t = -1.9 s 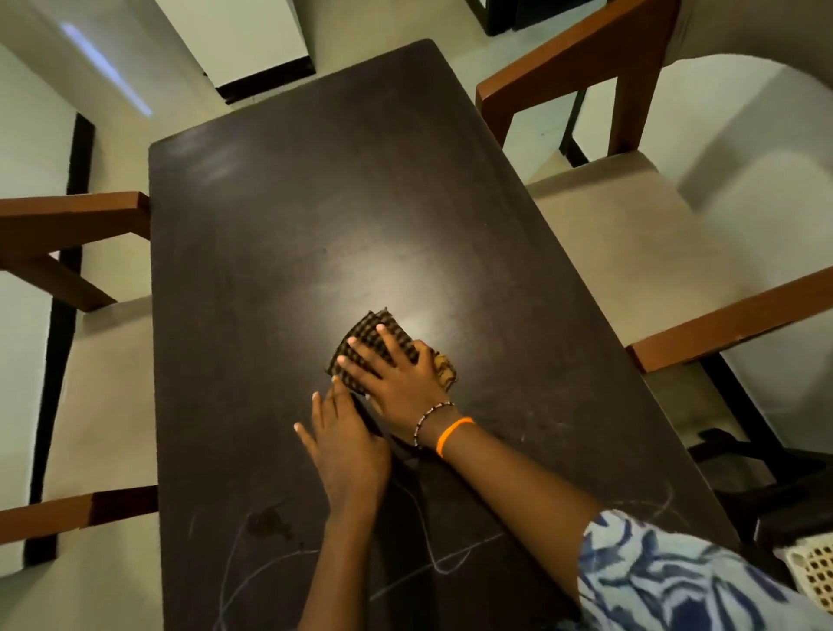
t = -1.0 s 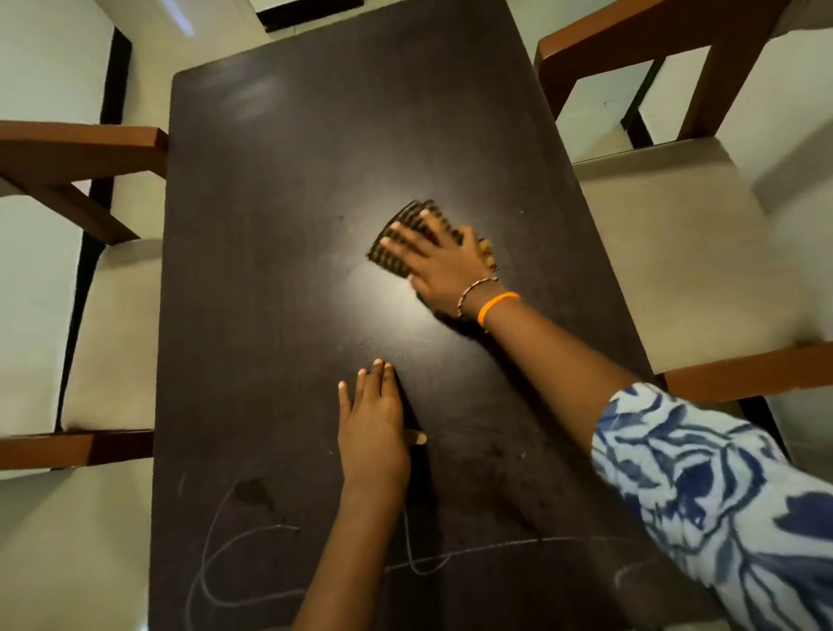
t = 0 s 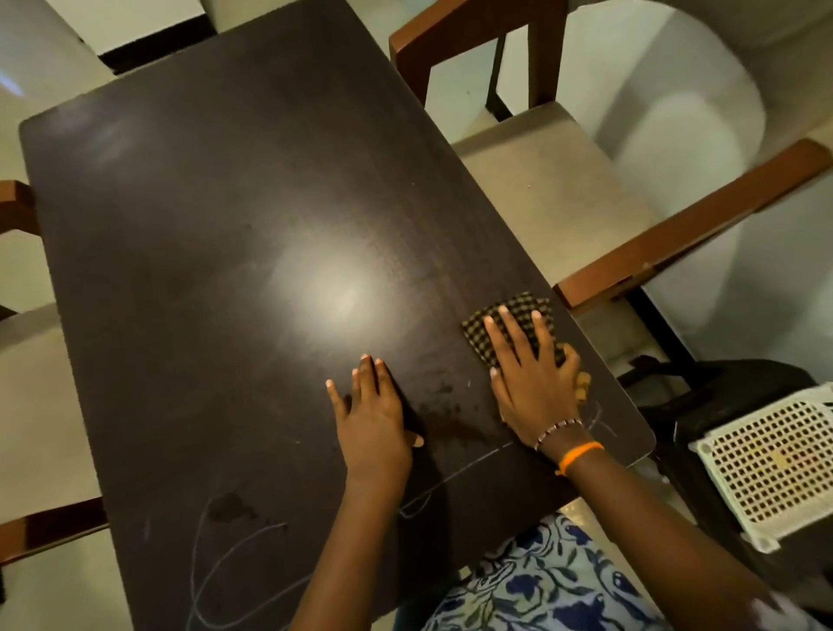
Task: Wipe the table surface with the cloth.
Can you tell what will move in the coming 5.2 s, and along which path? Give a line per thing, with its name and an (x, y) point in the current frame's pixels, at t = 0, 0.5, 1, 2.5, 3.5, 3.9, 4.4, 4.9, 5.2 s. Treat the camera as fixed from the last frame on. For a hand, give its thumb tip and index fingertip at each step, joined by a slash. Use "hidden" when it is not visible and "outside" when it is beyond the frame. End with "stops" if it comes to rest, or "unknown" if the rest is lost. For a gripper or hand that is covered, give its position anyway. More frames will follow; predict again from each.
brown checkered cloth: (523, 342) (494, 250) (515, 297) (291, 410) (133, 491) (299, 333) (117, 377) (364, 325) (179, 432)
left hand: (417, 427)/(373, 348) (416, 431)/(374, 352) (412, 431)/(374, 351) (109, 600)/(72, 557) (111, 547)/(121, 523) (115, 519)/(118, 497) (124, 513)/(122, 502) (128, 504)/(118, 498) (116, 512)/(121, 488)
right hand: (494, 371)/(494, 321) (471, 274)/(465, 230) (491, 323)/(487, 276) (264, 436)/(260, 383) (124, 547)/(94, 501) (280, 352)/(274, 307) (94, 412)/(77, 363) (342, 342)/(345, 296) (159, 467)/(137, 419)

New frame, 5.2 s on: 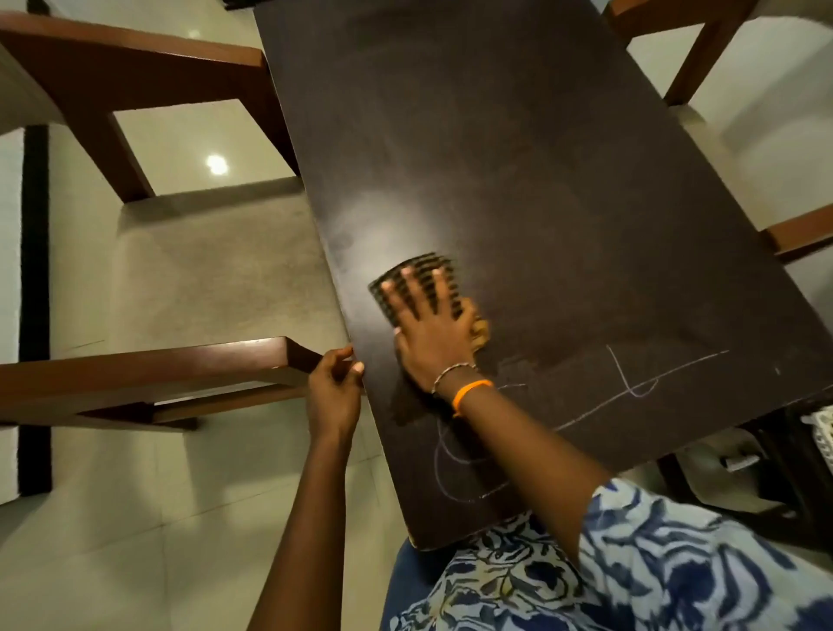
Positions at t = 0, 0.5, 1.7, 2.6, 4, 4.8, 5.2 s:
brown checkered cloth: (426, 302) (583, 296) (478, 428) (437, 489) (796, 381) (784, 332) (589, 370)
left hand: (359, 363)/(355, 346) (381, 440)/(368, 404) (399, 500)/(395, 470) (403, 525)/(399, 498) (592, 496)/(574, 410) (585, 399)/(583, 337) (576, 368)/(568, 306)
right hand: (401, 331)/(390, 282) (562, 318)/(559, 275) (448, 465)/(433, 412) (416, 543)/(397, 486) (763, 402)/(767, 354) (753, 344)/(764, 300) (558, 428)/(542, 377)

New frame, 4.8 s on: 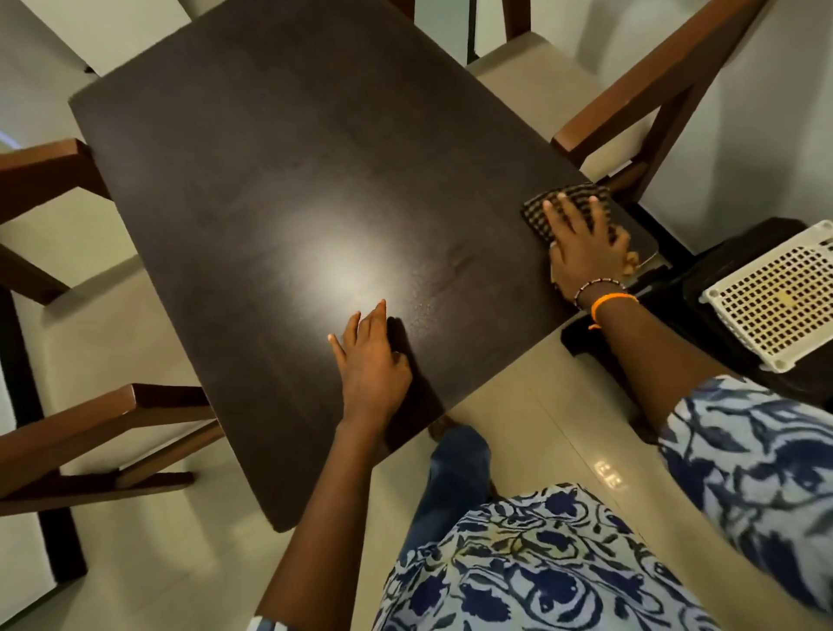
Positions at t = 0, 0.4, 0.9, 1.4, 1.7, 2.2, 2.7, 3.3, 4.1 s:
brown checkered cloth: (577, 228) (409, 322) (563, 204) (494, 205) (538, 164) (468, 89) (553, 187) (556, 202) (611, 249)
left hand: (393, 349)/(374, 295) (371, 325)/(347, 273) (382, 289)/(365, 238) (423, 254)/(407, 206) (491, 231)/(438, 184) (486, 252)/(436, 197) (506, 253)/(463, 214) (546, 336)/(487, 256) (515, 366)/(441, 319)
right hand: (555, 248)/(552, 204) (387, 382)/(365, 342) (532, 227)/(537, 180) (493, 240)/(468, 203) (526, 198)/(512, 157) (456, 113)/(442, 78) (546, 223)/(524, 180) (544, 233)/(525, 192) (589, 282)/(580, 233)

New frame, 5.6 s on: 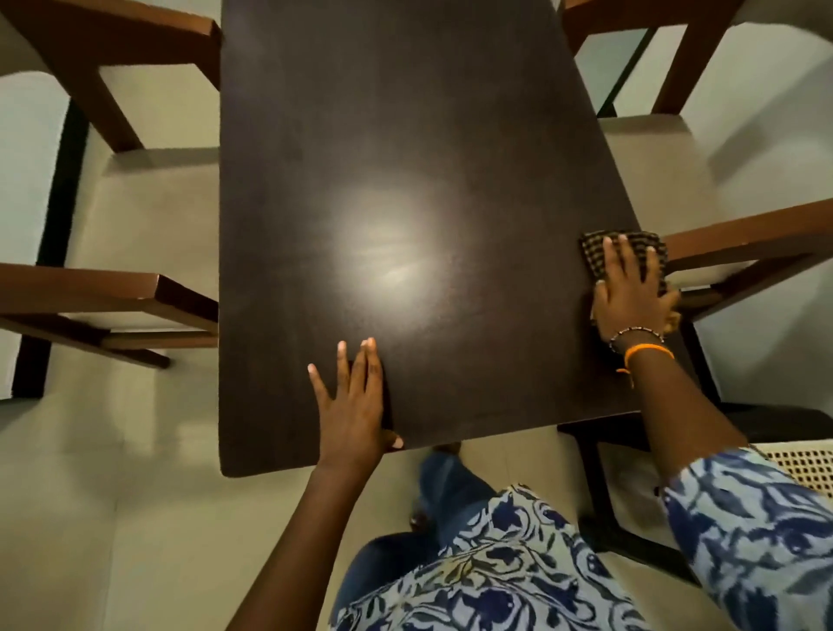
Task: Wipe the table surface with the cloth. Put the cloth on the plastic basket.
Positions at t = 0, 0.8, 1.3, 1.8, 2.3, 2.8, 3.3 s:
brown checkered cloth: (627, 271) (334, 409) (497, 395) (460, 390) (673, 348) (799, 447) outside
left hand: (404, 429)/(366, 337) (308, 511)/(226, 455) (319, 510)/(261, 448) (391, 480)/(386, 418) (617, 432)/(630, 368) outside/(827, 443) outside
right hand: (598, 286)/(608, 242) (327, 447)/(292, 410) (458, 405)/(474, 358) (445, 432)/(422, 390) (655, 377)/(650, 329) (802, 445)/outside outside

